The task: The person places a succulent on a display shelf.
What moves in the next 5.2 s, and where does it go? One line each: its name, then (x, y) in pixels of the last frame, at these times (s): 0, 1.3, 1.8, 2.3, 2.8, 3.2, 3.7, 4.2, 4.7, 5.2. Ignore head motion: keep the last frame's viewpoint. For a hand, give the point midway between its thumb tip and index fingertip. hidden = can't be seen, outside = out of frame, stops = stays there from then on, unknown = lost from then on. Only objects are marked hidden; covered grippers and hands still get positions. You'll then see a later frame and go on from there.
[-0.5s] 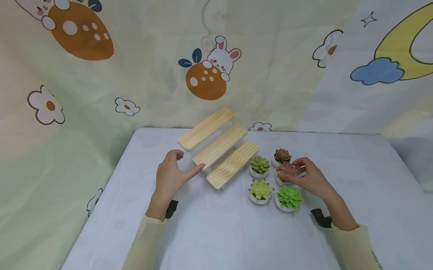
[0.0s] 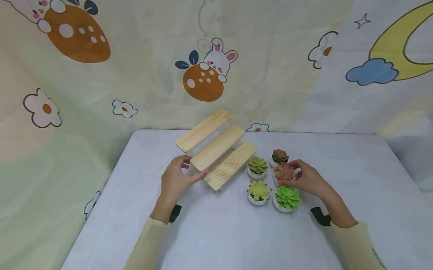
pink succulent in white angular pot: (283, 174) (285, 173) (288, 171) (284, 162) (281, 154) (277, 143) (271, 130) (265, 122) (256, 119) (248, 118)
right hand: (286, 174) (285, 175) (289, 173) (286, 164) (283, 155) (279, 146) (274, 132) (269, 125) (259, 120) (251, 119)

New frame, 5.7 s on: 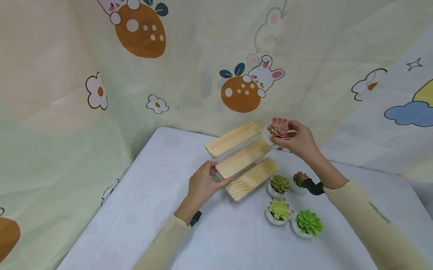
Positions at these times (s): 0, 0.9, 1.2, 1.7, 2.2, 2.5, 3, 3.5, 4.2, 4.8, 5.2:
pink succulent in white angular pot: (277, 130) (259, 121) stops
right hand: (279, 132) (261, 122) (259, 121) (259, 122) (266, 124) (275, 127) (292, 142) (303, 164) (303, 179) stops

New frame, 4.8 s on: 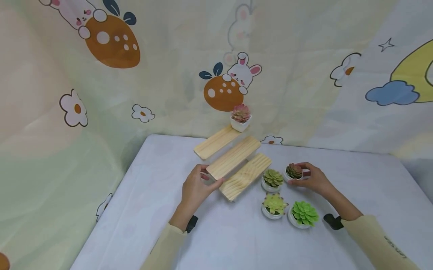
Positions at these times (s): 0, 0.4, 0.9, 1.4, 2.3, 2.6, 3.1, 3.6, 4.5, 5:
red-tipped dark green succulent in round white pot: (294, 173) (293, 173) (296, 164) (284, 153) (257, 141) (247, 138) (231, 135) (222, 134) (219, 134) (219, 134)
right hand: (294, 174) (294, 174) (299, 164) (287, 154) (259, 143) (249, 140) (232, 137) (223, 135) stops

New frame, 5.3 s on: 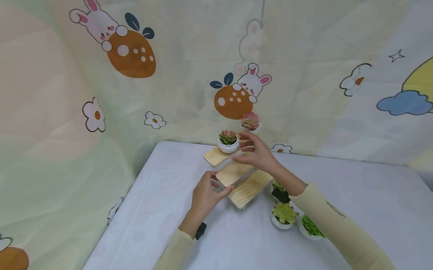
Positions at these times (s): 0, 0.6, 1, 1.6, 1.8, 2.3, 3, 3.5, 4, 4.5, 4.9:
bright green succulent in round white pot: (312, 227) (312, 227) (312, 227) (312, 227) (312, 227) (312, 227) (315, 223) (315, 223) (325, 214) (325, 192) (309, 176)
right hand: (238, 146) (259, 148) (277, 151) (307, 166) (314, 175) (316, 207) (311, 223) (311, 224) (322, 215) (322, 193) (307, 177)

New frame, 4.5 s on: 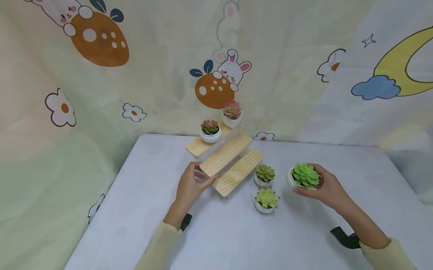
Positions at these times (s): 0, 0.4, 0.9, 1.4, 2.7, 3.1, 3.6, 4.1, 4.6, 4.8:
bright green succulent in round white pot: (304, 177) (289, 163) (272, 152) (257, 141) (243, 137) stops
right hand: (301, 178) (287, 164) (271, 152) (256, 141) (241, 138) (241, 139) (242, 140) (249, 141) (263, 153) (268, 159)

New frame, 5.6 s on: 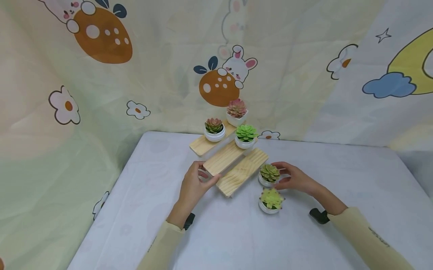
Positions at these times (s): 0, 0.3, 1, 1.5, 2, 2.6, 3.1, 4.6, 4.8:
olive green succulent in round white pot: (269, 175) (269, 175) (272, 173) (277, 169) (274, 164) (260, 161) (237, 155) (222, 154) (222, 154)
right hand: (274, 176) (271, 177) (273, 175) (278, 171) (275, 167) (260, 162) (238, 157) (223, 157) (224, 158)

